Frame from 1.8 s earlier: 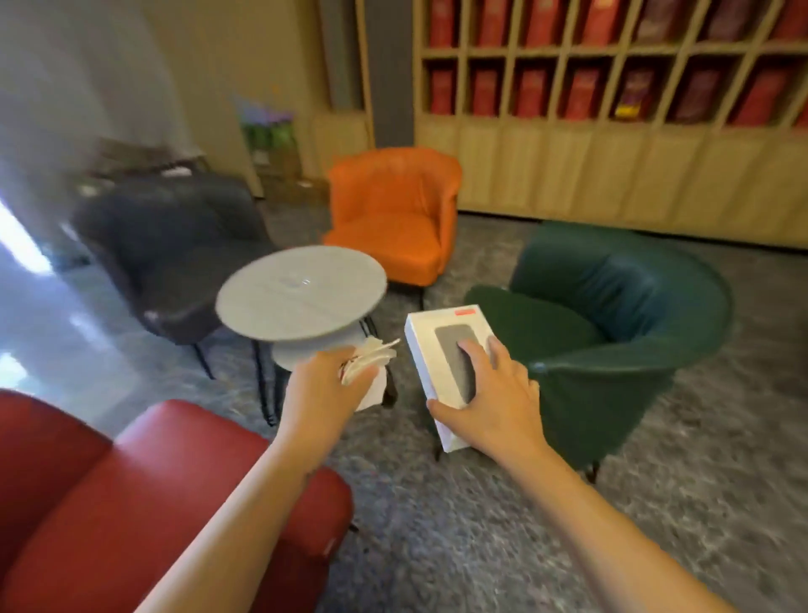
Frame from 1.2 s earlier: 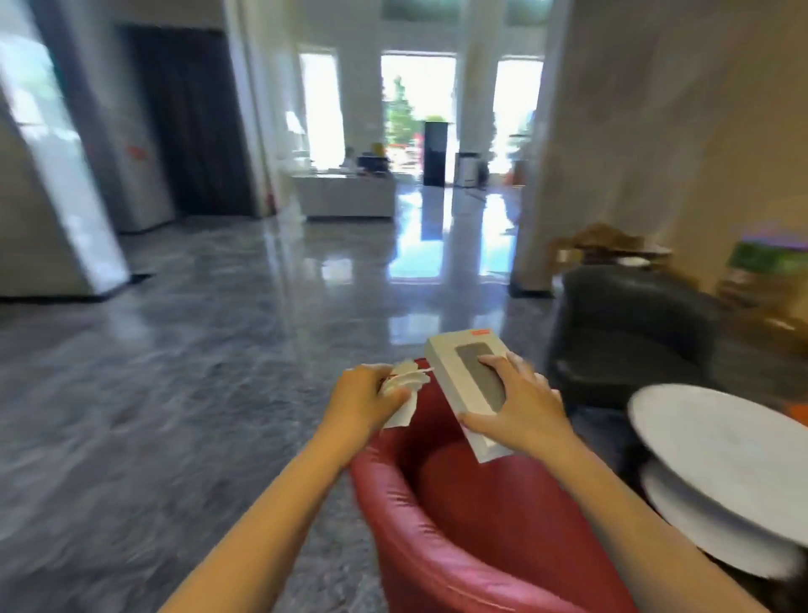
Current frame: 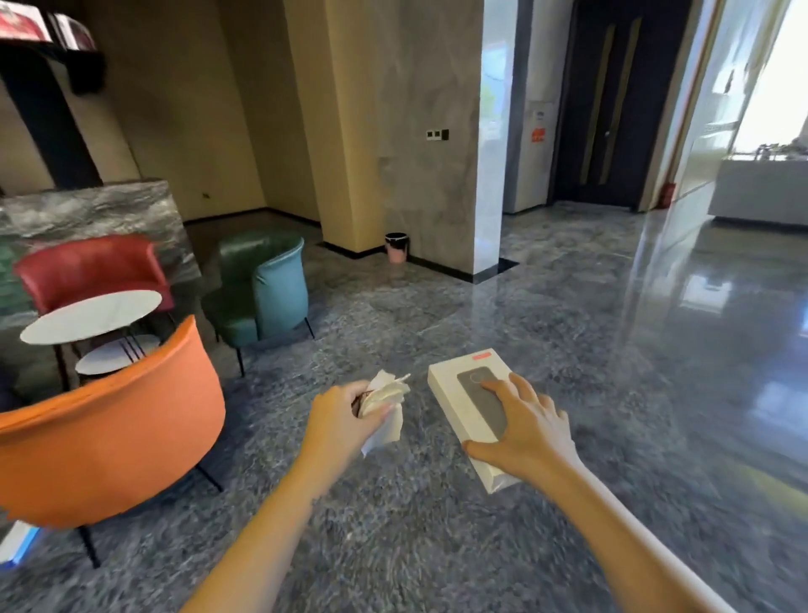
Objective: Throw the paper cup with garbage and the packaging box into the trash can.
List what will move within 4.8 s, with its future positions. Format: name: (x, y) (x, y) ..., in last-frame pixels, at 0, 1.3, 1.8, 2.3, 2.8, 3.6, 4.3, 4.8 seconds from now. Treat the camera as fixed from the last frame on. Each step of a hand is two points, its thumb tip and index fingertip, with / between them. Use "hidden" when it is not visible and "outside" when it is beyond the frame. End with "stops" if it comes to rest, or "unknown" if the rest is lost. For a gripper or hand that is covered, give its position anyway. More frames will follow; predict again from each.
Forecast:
white packaging box: (477, 412) (417, 209) (401, 201) (405, 189) (398, 186) (399, 212) (395, 231) (395, 231)
crumpled paper cup with garbage: (383, 407) (397, 204) (384, 192) (391, 183) (383, 179) (388, 203) hidden hidden
left hand: (393, 401)/(381, 410) (396, 204)/(393, 205) (383, 194)/(380, 192) (391, 183)/(389, 183) (383, 179)/(382, 180) (388, 204)/(388, 203) (389, 218)/(387, 219) (371, 193)/(368, 193)
right hand: (459, 439)/(481, 371) (412, 206)/(416, 195) (398, 198)/(401, 189) (401, 187)/(405, 180) (394, 183)/(397, 178) (394, 207)/(398, 204) (393, 218)/(394, 217) (373, 194)/(372, 193)

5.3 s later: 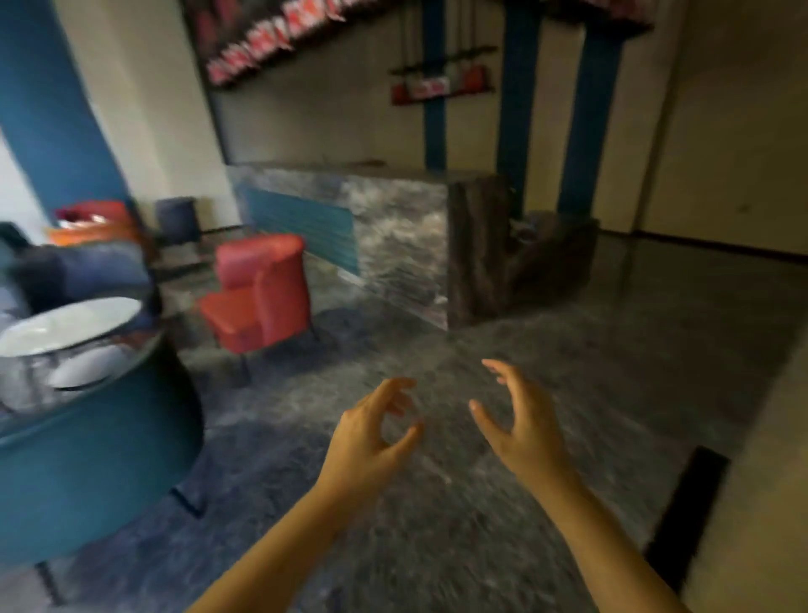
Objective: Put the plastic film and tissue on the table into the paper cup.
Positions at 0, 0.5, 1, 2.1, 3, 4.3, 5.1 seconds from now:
left hand: (426, 420)/(420, 386) (82, 335)/(63, 316) (137, 301)/(125, 286) (315, 212)/(313, 207) (321, 193)/(315, 190) (254, 187)/(248, 187) (208, 182)/(202, 181)
right hand: (470, 404)/(483, 367) (232, 323)/(243, 284) (249, 293)/(256, 268) (351, 208)/(352, 202) (332, 191)/(332, 187) (260, 183)/(258, 182) (216, 180)/(214, 179)

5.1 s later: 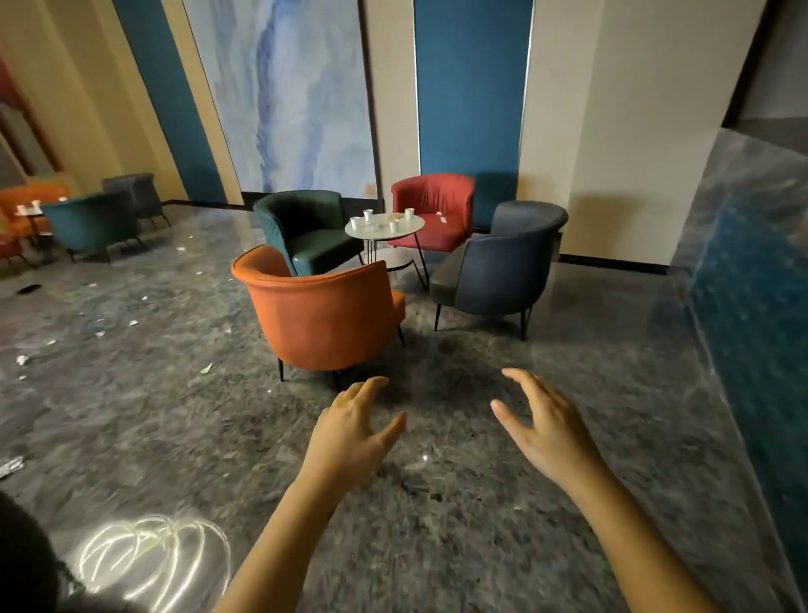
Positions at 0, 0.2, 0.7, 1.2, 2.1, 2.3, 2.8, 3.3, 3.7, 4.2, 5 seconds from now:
clear plastic film: hidden hidden hidden hidden hidden hidden (490, 267) (490, 267) (492, 267) (492, 278) (468, 230)
left hand: (406, 407)/(388, 369) (410, 312)/(395, 293) (390, 229)/(381, 221) (408, 202)/(403, 196) (397, 186)/(390, 185) (400, 183)/(395, 181) (447, 183)/(445, 184) (485, 213)/(487, 211) (488, 248)/(493, 248) (490, 259)/(494, 262) (468, 216)/(469, 213)
right hand: (491, 403)/(500, 370) (464, 310)/(467, 289) (425, 226)/(427, 216) (435, 202)/(438, 197) (416, 184)/(416, 179) (418, 182)/(419, 178) (464, 189)/(469, 186) (495, 221)/(504, 221) (485, 258)/(501, 259) (484, 267)/(497, 269) (466, 221)/(469, 220)

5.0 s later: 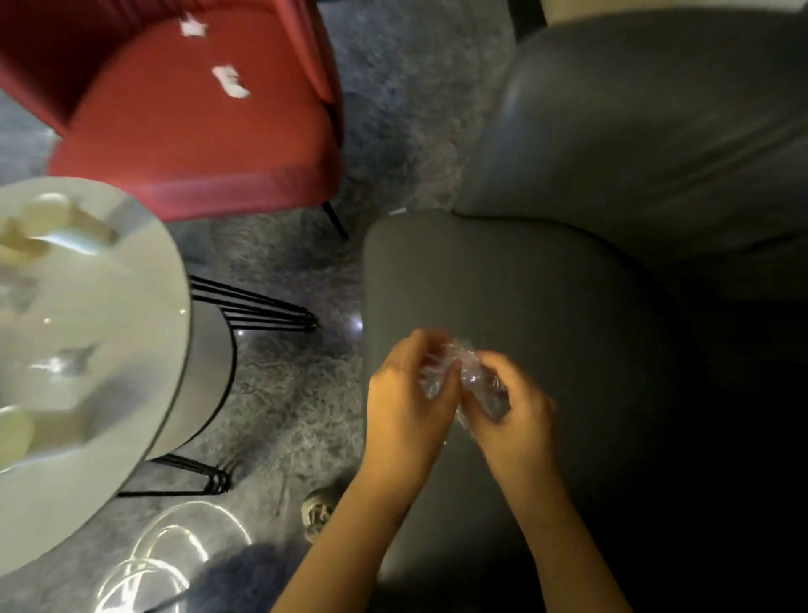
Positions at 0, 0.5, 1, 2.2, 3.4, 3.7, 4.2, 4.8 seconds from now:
clear plastic film: (460, 375) (147, 397) outside hidden hidden hidden hidden hidden
white paper cup: (13, 436) (13, 436) (13, 436) (13, 436) (0, 419) outside outside outside
small white tissue wad: (61, 363) (61, 363) (61, 363) (61, 363) (60, 368) (103, 379) hidden hidden
left hand: (459, 362)/(455, 342) (4, 379)/(31, 358) outside (3, 460)/outside (5, 413)/outside (3, 416)/outside outside outside
right hand: (451, 389)/(462, 358) (71, 391)/(56, 369) outside outside/(42, 450) (37, 377)/(16, 364) (64, 382)/(66, 381) outside outside

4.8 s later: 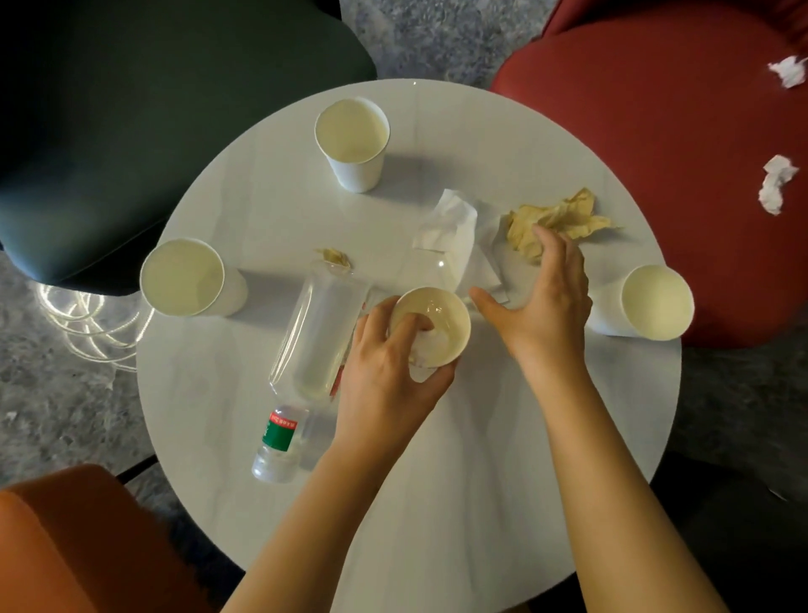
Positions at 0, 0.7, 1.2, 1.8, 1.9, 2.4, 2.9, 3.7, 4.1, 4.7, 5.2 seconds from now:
white paper cup: (429, 329) (431, 298) (430, 324) (424, 322) (425, 321) (434, 320) (412, 327) (412, 349) stops
large white tissue: (452, 240) (458, 239) (429, 261) (436, 302) (443, 315) (429, 331) (416, 346) (416, 363) (407, 370) stops
crumpled yellow tissue: (555, 222) (519, 233) (506, 265) (469, 284) (477, 291) (445, 304) (417, 315) (412, 331) stops
small yellowish paper scrap: (335, 259) (335, 259) (335, 259) (335, 259) (335, 259) (335, 259) (335, 259) (387, 257) hidden hidden hidden
left hand: (453, 356)/(424, 332) (458, 317)/(429, 295) (457, 333)/(413, 257) (456, 339)/(431, 315) (457, 340)/(432, 322) (432, 344)/(412, 300) (439, 349)/(405, 330) (443, 371)/(388, 316) (394, 393)/(348, 340) (241, 324)/(154, 286) (235, 275)/(145, 239)
right hand: (472, 285)/(535, 225) (481, 275)/(485, 261) (452, 316)/(447, 312) (469, 316)/(458, 300) (467, 311)/(474, 279) (422, 340)/(413, 345) (410, 236)/(399, 239) (388, 256)/(388, 251) (429, 364)/(407, 353) (393, 353)/(402, 376) (346, 190)/(387, 108)

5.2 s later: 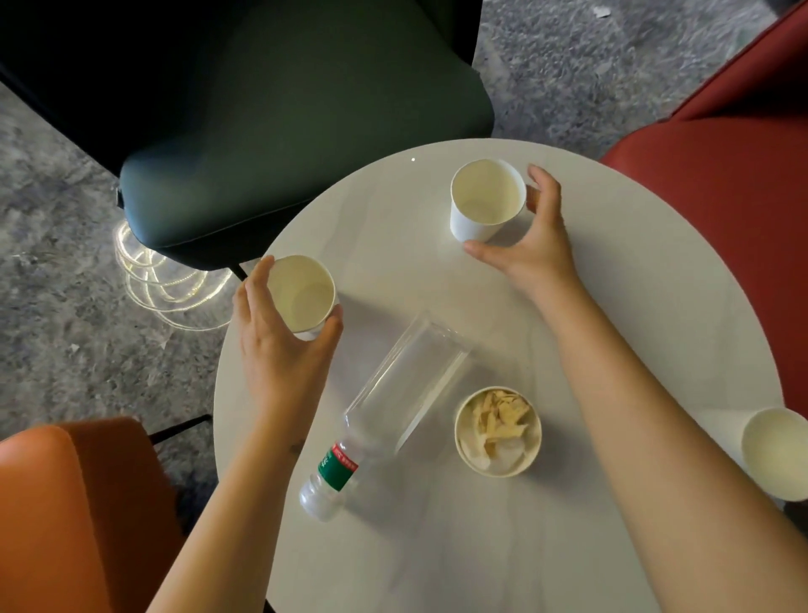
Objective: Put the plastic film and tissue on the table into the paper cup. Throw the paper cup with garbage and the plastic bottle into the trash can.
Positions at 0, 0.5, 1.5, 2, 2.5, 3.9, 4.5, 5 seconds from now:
white paper cup: (497, 431) (497, 431) (497, 431) (497, 431) (497, 431) (667, 464) (622, 456) outside
large white tissue: (490, 450) (490, 450) (490, 450) (490, 450) (490, 450) (644, 474) (609, 467) outside
crumpled yellow tissue: (501, 417) (501, 417) (501, 417) (501, 417) (501, 417) (683, 443) (632, 441) outside
white paper cup: (300, 296) (464, 244) (752, 391) (777, 424) (613, 333) hidden hidden hidden
white paper cup: (486, 198) (530, 257) outside outside (677, 380) hidden hidden hidden
white paper cup: (765, 450) (765, 450) (775, 452) (782, 496) (685, 401) hidden hidden hidden
left hand: (341, 303)/(272, 252) (504, 268)/(421, 181) outside/(770, 331) outside/(796, 372) (676, 386)/(631, 280) (649, 490)/(662, 377) (629, 518)/(613, 377) outside
right hand: (462, 244)/(523, 174) (489, 297)/(530, 226) (721, 469)/(797, 433) (700, 466)/outside (567, 485)/(654, 381) (593, 496)/(701, 407) (567, 465)/(645, 406) outside

